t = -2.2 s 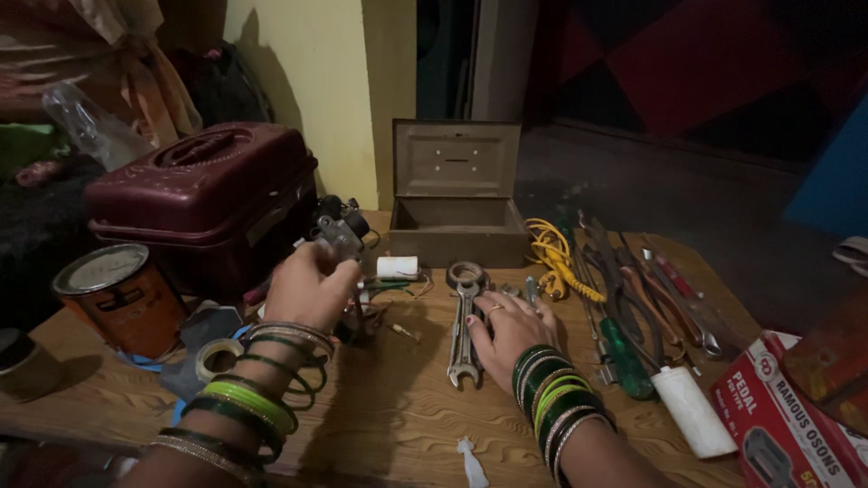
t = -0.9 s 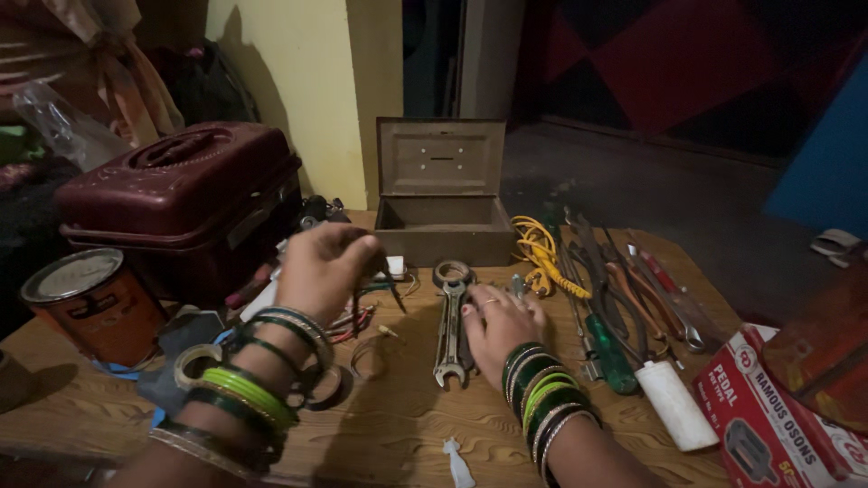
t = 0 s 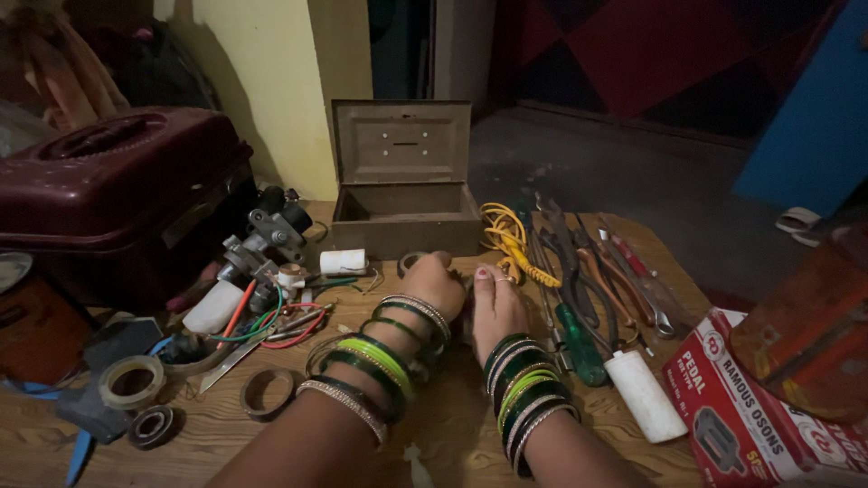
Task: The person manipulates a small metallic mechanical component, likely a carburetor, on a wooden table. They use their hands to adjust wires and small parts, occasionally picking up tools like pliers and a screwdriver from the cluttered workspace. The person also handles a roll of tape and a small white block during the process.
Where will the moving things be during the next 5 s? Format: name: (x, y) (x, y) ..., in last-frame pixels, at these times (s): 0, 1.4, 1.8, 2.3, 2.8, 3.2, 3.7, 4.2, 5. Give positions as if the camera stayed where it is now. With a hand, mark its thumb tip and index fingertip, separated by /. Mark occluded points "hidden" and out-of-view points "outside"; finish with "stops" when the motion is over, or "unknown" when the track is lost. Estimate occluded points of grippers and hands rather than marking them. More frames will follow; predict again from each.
white cylindrical capacitor with wire: (343, 262) (343, 262) (343, 262) (343, 262) (343, 262) (331, 274) (285, 272) (292, 278) (157, 174)
dark tape roll: (269, 393) (374, 291) (404, 304) (400, 240) (422, 256) (405, 262) stops
left hand: (461, 278)/(449, 264) (367, 291)/(367, 279) (395, 300)/(388, 282) (392, 243)/(376, 238) (412, 251)/(396, 255) (317, 272)/(317, 266) (260, 284)/(270, 253) (284, 264)/(264, 247) (181, 179)/(145, 144)
right hand: (486, 271)/(484, 269) (464, 289)/(466, 267) (453, 287)/(454, 283) (451, 289)/(456, 284) stops

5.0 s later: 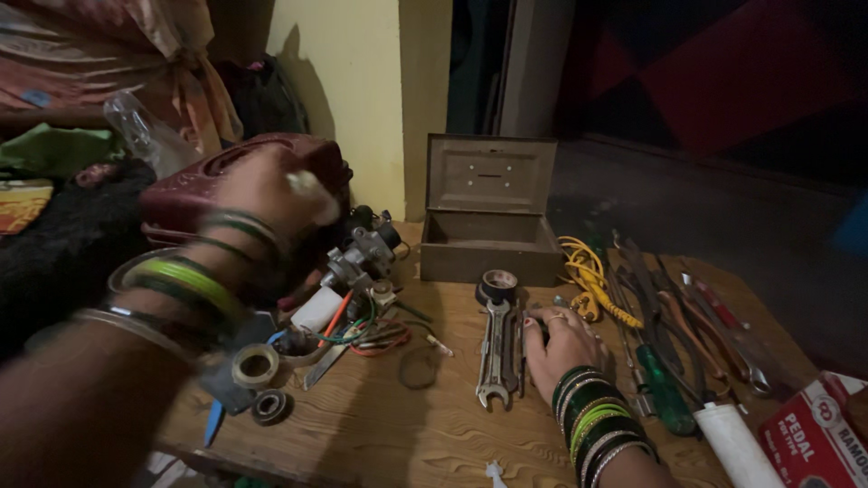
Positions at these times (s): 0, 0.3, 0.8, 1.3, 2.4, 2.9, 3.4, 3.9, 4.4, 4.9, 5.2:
white cylindrical capacitor with wire: (313, 198) (219, 212) (256, 218) (178, 252) (148, 265) stops
small white plastic fitting: (382, 293) (382, 293) (382, 293) (382, 293) (382, 293) (382, 293) (384, 295) (343, 330) (300, 378) hidden hidden
left hand: (323, 202)/(298, 172) (231, 208)/(216, 193) (256, 224)/(246, 184) (178, 249)/(162, 223) (239, 216)/(236, 185) (324, 271)/(321, 249) (301, 271)/(311, 261) (278, 299)/(280, 295) (266, 332)/(271, 321) (328, 333)/(329, 306) (322, 341)/(331, 305)
right hand: (532, 322)/(537, 315) (530, 323)/(535, 316) (532, 351)/(549, 337) (223, 269)/(232, 237) (303, 244)/(313, 201) (389, 292)/(390, 273) (390, 311)/(393, 288) (347, 349)/(354, 330) (338, 363)/(339, 334) (372, 356)/(382, 304) (368, 353)/(391, 303)

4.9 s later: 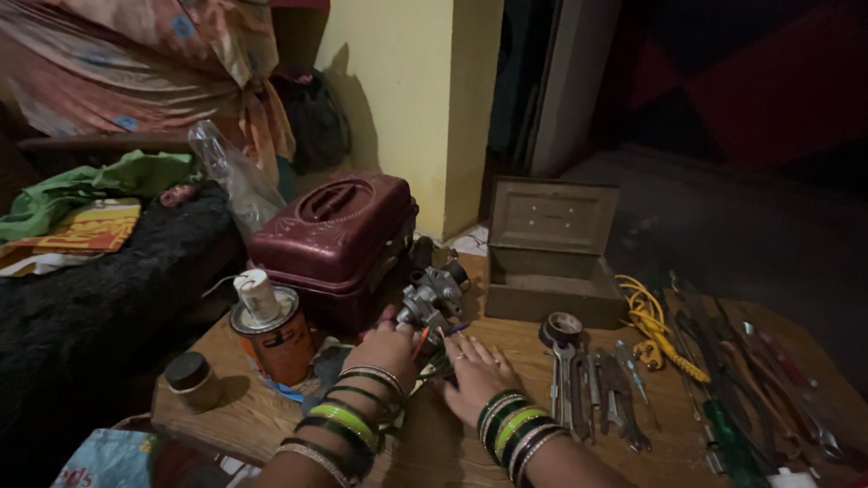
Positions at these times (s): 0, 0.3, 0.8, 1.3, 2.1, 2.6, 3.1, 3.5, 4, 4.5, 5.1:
short slim metal tool: hidden hidden hidden (452, 375) (460, 368) (463, 349) (485, 338) (531, 337) (560, 355) hidden hidden
left hand: (409, 363)/(407, 336) (404, 371)/(409, 336) (405, 369)/(413, 332) (398, 391)/(410, 339) (400, 377)/(409, 334) (404, 371)/(410, 334) stops
right hand: (446, 386)/(452, 334) (443, 383)/(460, 334) (461, 366)/(476, 335) (462, 386)/(455, 365) (468, 373)/(466, 366) (481, 359)/(473, 350) (485, 352)/(490, 341) (535, 351)/(539, 345) (564, 364)/(579, 351) (461, 379)/(460, 375) (510, 332)/(512, 324)

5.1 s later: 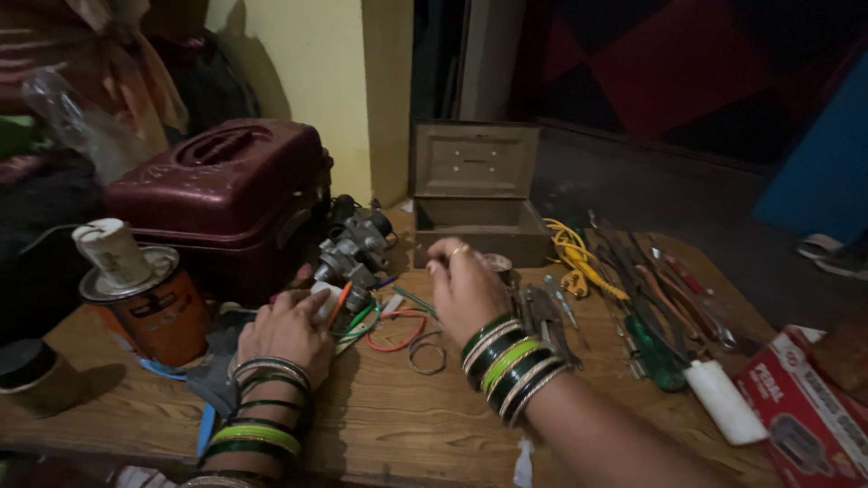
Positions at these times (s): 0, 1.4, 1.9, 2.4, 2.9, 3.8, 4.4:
left hand: (322, 326)/(324, 290) (322, 324)/(324, 289) (323, 330)/(323, 290) (323, 330)/(320, 294) (326, 328)/(320, 296) (323, 324)/(303, 290) (323, 324)/(305, 290)
right hand: (434, 264)/(437, 257) (388, 285)/(392, 276) (377, 303)/(384, 274) (377, 308)/(383, 275) (379, 307)/(385, 285) (397, 283)/(394, 271) (394, 283)/(387, 272)

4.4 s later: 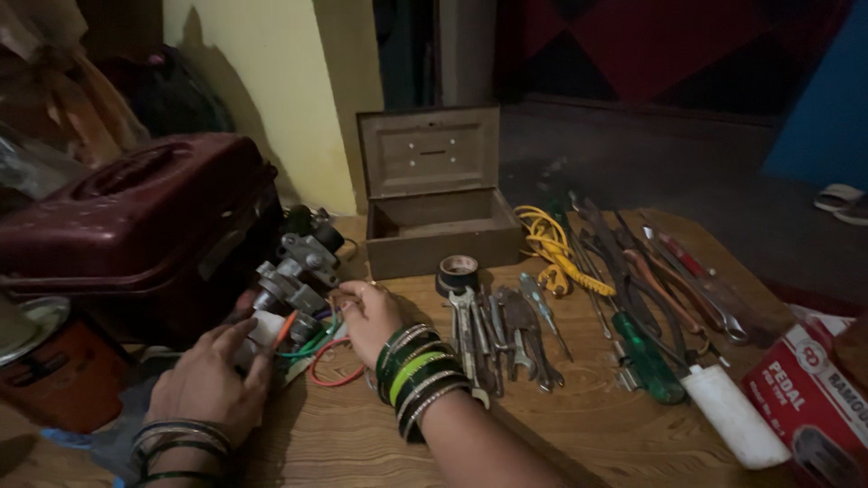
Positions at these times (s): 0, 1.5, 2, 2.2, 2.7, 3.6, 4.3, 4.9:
left hand: (264, 357)/(244, 319) (283, 314)/(281, 302) (293, 304)/(283, 260) (298, 314)/(296, 271) (296, 317)/(271, 265) (302, 333)/(300, 283) (230, 314)/(229, 304) (295, 323)/(288, 293)
right hand: (346, 299)/(341, 287) (335, 290)/(329, 277) (328, 296)/(327, 279) (322, 296)/(322, 274) (318, 316)/(323, 272) (336, 295)/(331, 272) (344, 303)/(337, 278) (326, 306)/(328, 272)

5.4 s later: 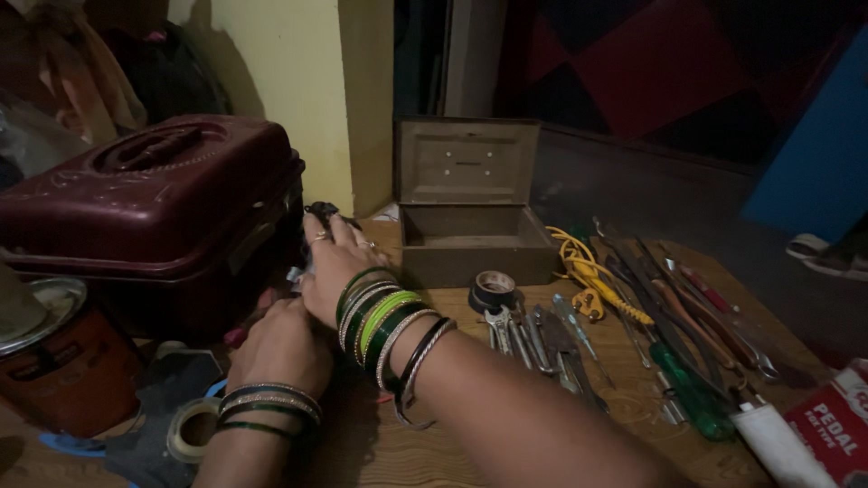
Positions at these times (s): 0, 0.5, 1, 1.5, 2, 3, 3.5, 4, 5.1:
grey metal carburetor: (306, 268) (338, 266) (328, 260) (332, 246) stops
small brass-tipped piece: hidden hidden hidden hidden hidden (367, 266) (366, 302) (464, 265) (410, 300)
left hand: (315, 340)/(309, 309) (294, 357)/(284, 305) (268, 338)/(280, 323) (274, 349)/(261, 291) (246, 342)/(258, 316) (324, 357)/(309, 338) (299, 313)/(298, 294) (429, 330)/(428, 309) (334, 350)/(320, 328)
right hand: (305, 279)/(313, 215) (350, 302)/(333, 249) (350, 289)/(318, 252) (344, 287)/(319, 231) (307, 347)/(301, 326) (356, 317)/(362, 304) (363, 302)/(364, 295) (462, 317)/(468, 316) (410, 360)/(417, 339)

